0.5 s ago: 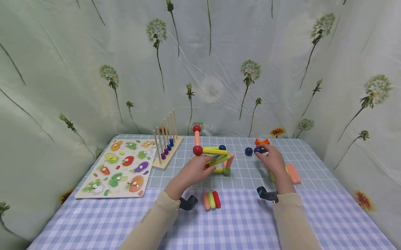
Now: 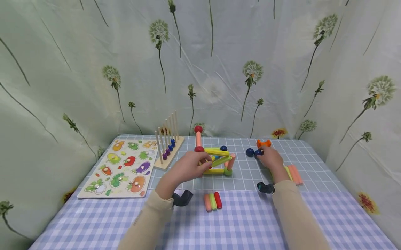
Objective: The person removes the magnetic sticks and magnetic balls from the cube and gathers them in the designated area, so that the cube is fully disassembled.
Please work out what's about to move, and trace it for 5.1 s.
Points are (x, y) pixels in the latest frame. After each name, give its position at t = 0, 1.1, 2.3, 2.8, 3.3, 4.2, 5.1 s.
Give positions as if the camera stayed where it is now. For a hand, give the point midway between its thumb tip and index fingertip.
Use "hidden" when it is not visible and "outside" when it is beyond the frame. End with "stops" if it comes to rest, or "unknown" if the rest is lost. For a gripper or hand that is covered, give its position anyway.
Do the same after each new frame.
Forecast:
long yellow magnetic stick: (217, 152) (217, 152) (221, 148) (258, 146) (266, 167) (271, 174) (271, 174)
left hand: (211, 166) (204, 151) stops
right hand: (258, 154) (237, 156) (230, 148) (260, 137) (263, 157) (266, 167) (228, 161)

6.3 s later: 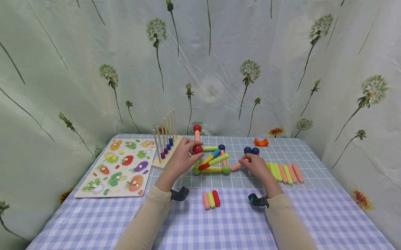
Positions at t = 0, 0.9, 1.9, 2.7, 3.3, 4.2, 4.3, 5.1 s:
long pink magnetic stick: (237, 166) (250, 158) (265, 174) stops
long lime green magnetic stick: (219, 160) (219, 160) (219, 160) (219, 160) (219, 160) (223, 155) (226, 153) (256, 155)
right hand: (239, 162) (253, 151) (259, 162) (234, 155) (223, 160) (226, 156) (229, 151) (253, 146)

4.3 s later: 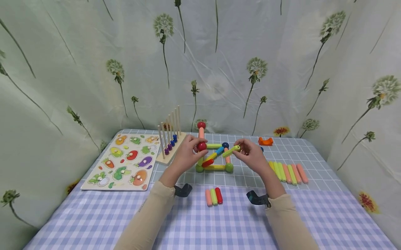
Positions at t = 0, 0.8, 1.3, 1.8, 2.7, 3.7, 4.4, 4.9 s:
long lime green magnetic stick: (231, 151) (260, 154) (263, 168) (264, 174) (268, 170) stops
short red magnetic stick: (207, 163) (207, 163) (207, 163) (207, 163) (207, 163) (209, 173) (221, 175) (228, 190)
left hand: (205, 147) (204, 146) (204, 147) (204, 148) (199, 155) (199, 166) stops
right hand: (233, 149) (257, 145) (259, 159) (257, 166) (244, 157) (206, 177) (219, 175) (225, 189)

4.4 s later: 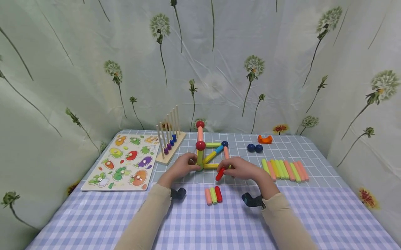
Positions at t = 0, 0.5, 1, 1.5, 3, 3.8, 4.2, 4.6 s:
short red magnetic stick: (221, 174) (227, 188) (223, 192) stops
red magnetic ball: (200, 145) (200, 145) (200, 145) (200, 145) (219, 148) (224, 148) (230, 144) (234, 143)
long pink magnetic stick: (200, 134) (200, 134) (200, 134) (200, 134) (207, 140) (208, 143) (213, 143) (217, 144)
left hand: (198, 165) (198, 165) (199, 165) (199, 165) (192, 154) (192, 159) (195, 163) (199, 166)
right hand: (218, 174) (225, 187) (221, 191) (221, 181) (231, 164) (223, 165) (225, 164) (228, 160)

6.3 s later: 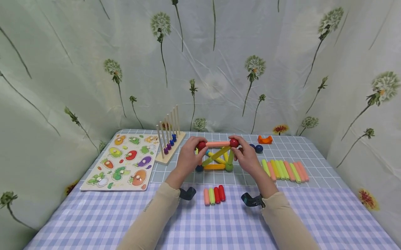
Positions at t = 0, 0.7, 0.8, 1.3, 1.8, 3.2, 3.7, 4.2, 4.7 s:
red magnetic ball: (234, 142) (234, 142) (234, 142) (234, 144) (234, 145) (236, 141) (243, 138) (265, 139) (269, 148)
right hand: (229, 143) (229, 143) (229, 143) (229, 146) (229, 146) (231, 139) (239, 136) (264, 138) (269, 149)

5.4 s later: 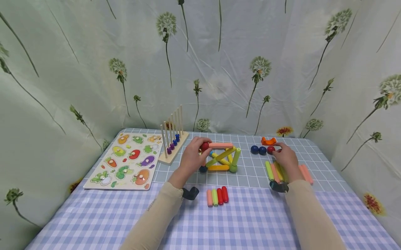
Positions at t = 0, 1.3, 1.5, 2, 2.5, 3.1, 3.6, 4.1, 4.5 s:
long pink magnetic stick: (221, 145) (222, 146) (221, 147) (255, 145) (264, 164) (265, 171) (269, 173) (271, 177) hidden
left hand: (210, 146) (210, 147) (210, 146) (209, 145) (207, 153) (204, 166) (204, 168) (205, 168) (207, 167)
right hand: (275, 149) (229, 148) (229, 149) (255, 136) (261, 153) (260, 164) (262, 167) (241, 154) (234, 152)

